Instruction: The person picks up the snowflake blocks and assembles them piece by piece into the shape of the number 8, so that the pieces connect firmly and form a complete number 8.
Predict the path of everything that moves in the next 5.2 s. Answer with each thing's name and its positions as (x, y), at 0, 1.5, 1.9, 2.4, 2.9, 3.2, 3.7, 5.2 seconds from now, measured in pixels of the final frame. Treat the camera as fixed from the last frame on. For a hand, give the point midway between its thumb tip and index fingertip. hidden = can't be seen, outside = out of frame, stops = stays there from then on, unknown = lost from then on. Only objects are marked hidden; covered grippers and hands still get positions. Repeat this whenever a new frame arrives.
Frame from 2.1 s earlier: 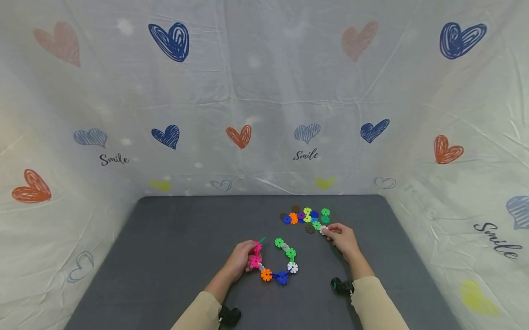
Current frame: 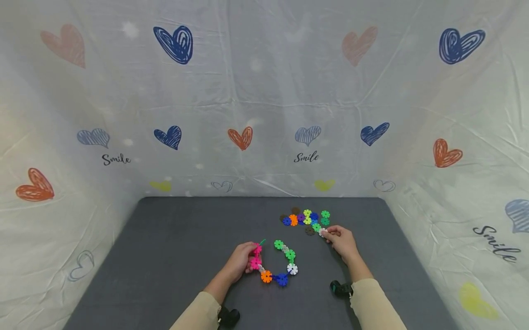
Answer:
white snowflake block: (323, 233) (270, 240) (270, 239) (267, 241) (265, 242) (264, 247) stops
brown snowflake block: (310, 231) (310, 231) (310, 231) (310, 231) (310, 231) (310, 231) hidden (282, 240)
right hand: (322, 232) (267, 237) (267, 235) (264, 237) (264, 236) (261, 241) (294, 229) (283, 243)

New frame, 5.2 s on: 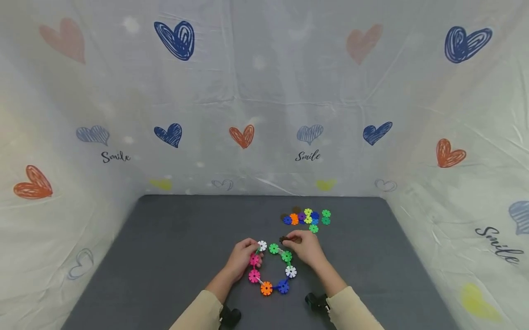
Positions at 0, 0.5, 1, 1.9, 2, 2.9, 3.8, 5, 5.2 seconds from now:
brown snowflake block: (283, 239) (272, 244) (272, 245) (269, 247) (269, 247) (269, 245) (266, 244) (266, 240) (270, 241)
left hand: (259, 246) (258, 246) (258, 245) (258, 246) (259, 246) (262, 242) (261, 242) (255, 241) (275, 270)
right hand: (284, 242) (269, 248) (270, 247) (266, 248) (266, 248) (273, 247) (270, 247) (281, 232) (299, 227)

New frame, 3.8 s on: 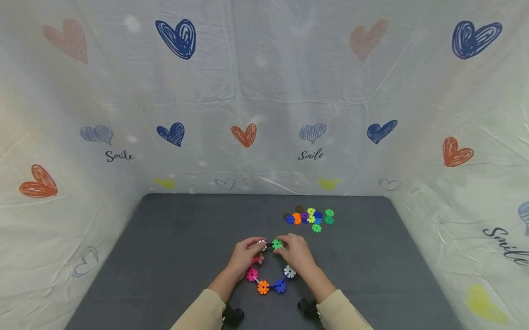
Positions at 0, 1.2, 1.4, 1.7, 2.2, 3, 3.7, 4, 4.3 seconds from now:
multicolored snowflake block chain: (270, 268) (272, 258) (279, 260) (279, 258) (263, 250) (264, 248) (263, 243) stops
white snowflake block: (263, 245) (261, 241) (266, 244) (266, 243) (248, 247) (248, 249) (251, 235) (248, 229) (250, 231)
brown snowflake block: (269, 244) (268, 239) (272, 240) (273, 241) (253, 241) (253, 244) (257, 230) stops
light green snowflake block: (317, 228) (317, 228) (317, 228) (316, 228) (312, 229) (299, 238) (285, 248) (284, 252) (283, 256)
left hand: (264, 242) (257, 240) (277, 269) (288, 279) (275, 262) (279, 257) (276, 255) (276, 258) (276, 259)
right hand: (272, 246) (283, 231) (302, 227) (315, 227) (315, 233) (299, 239) (286, 249) (285, 253) (284, 256)

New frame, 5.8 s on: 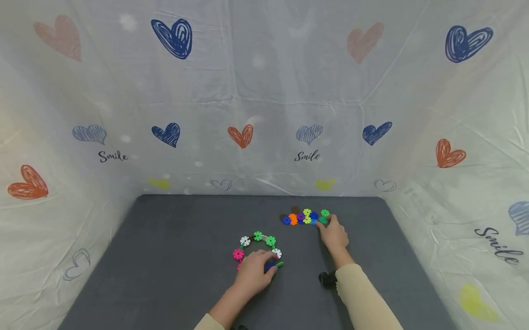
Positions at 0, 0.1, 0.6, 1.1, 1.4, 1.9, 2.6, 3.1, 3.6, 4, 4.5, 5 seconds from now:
white snowflake block: (246, 241) (245, 242) (245, 241) (240, 238) (238, 239) (238, 238) (241, 237) (241, 236) (244, 237) (245, 234) (236, 239) (241, 254)
light green snowflake block: (279, 265) (279, 266) (279, 265) (271, 251) (269, 250) (270, 249) (271, 250) (271, 251) (273, 251) (273, 250) (268, 250) (273, 253)
dark green snowflake block: (323, 220) (323, 220) (323, 220) (319, 227) (306, 229) (286, 244) (278, 248) (277, 251) (278, 251) (276, 252) (272, 249) (278, 245)
left hand: (275, 266) (277, 268) (275, 266) (267, 251) (266, 249) (265, 248) (267, 249) (267, 250) (267, 251) (268, 250) (265, 252) (259, 243)
right hand: (321, 222) (321, 222) (323, 221) (319, 227) (307, 230) (284, 242) (276, 245) (275, 246) (275, 245) (275, 246) (273, 246) (277, 242)

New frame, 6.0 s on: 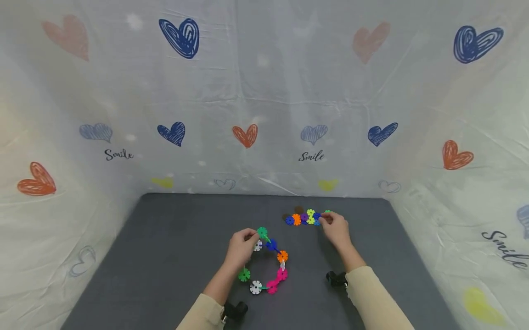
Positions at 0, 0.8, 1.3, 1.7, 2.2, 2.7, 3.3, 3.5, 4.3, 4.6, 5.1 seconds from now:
multicolored snowflake block chain: (264, 267) (266, 270) (255, 270) (251, 267) (252, 266) (251, 267) (255, 267) (255, 267) (256, 271) (252, 269) (252, 268)
white snowflake block: (256, 287) (254, 288) hidden hidden hidden hidden (238, 281) (238, 281) hidden hidden hidden
light green snowflake block: (268, 240) (272, 244) (267, 249) (266, 252) (267, 253) (266, 251) (262, 241) (262, 241) (270, 251) stops
dark green snowflake block: (262, 233) (268, 237) (269, 240) (271, 244) (271, 244) (269, 242) (259, 233) (260, 233) (271, 244) stops
light green snowflake block: (327, 213) (330, 227) (284, 234) (278, 238) (277, 240) (273, 235) (262, 224) (261, 224) (276, 237) stops
light blue snowflake block: (317, 222) (317, 222) (317, 222) (317, 222) (317, 222) (317, 222) (318, 222) (316, 229) (288, 230) (284, 231) (283, 233)
left hand: (258, 236) (265, 239) (264, 240) (266, 242) (269, 243) (263, 239) (254, 232) (257, 233) (271, 240) stops
right hand: (318, 217) (326, 228) (282, 236) (276, 241) (277, 243) (286, 234) (314, 226) (314, 235) (287, 228) (281, 229) (282, 231)

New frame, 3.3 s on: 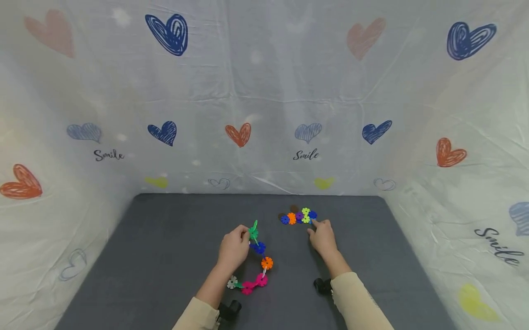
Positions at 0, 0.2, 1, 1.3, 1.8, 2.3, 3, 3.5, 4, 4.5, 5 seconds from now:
multicolored snowflake block chain: (250, 268) (250, 268) (251, 272) (246, 270) (246, 269) (242, 263) (248, 272) (246, 272) (239, 275) stops
white snowflake block: (232, 282) (232, 282) hidden hidden hidden (219, 266) hidden hidden hidden hidden hidden
light green snowflake block: (256, 241) (256, 241) (265, 251) (264, 250) (264, 252) (261, 250) (264, 255) (262, 254) (253, 251) stops
dark green snowflake block: (253, 233) (254, 233) (266, 244) (265, 244) (267, 245) (264, 244) (267, 248) (265, 246) (254, 243) stops
light green snowflake block: (255, 225) (255, 225) (270, 237) (269, 237) (272, 239) (270, 237) (271, 241) (268, 238) (257, 234) stops
light blue snowflake block: (313, 221) (311, 228) (282, 230) (278, 231) (277, 233) (275, 233) (277, 235) (272, 232) (260, 228) stops
dark blue snowflake block: (312, 214) (312, 214) (312, 214) (312, 214) (312, 214) (312, 214) (312, 214) (312, 214) (312, 214) (313, 216) (304, 221)
left hand: (248, 233) (251, 234) (265, 240) (266, 240) (266, 240) (264, 237) (266, 238) (268, 232) (255, 229) stops
right hand: (309, 225) (309, 234) (281, 228) (275, 229) (276, 231) (274, 230) (276, 231) (275, 232) (293, 226) (312, 215) (299, 222)

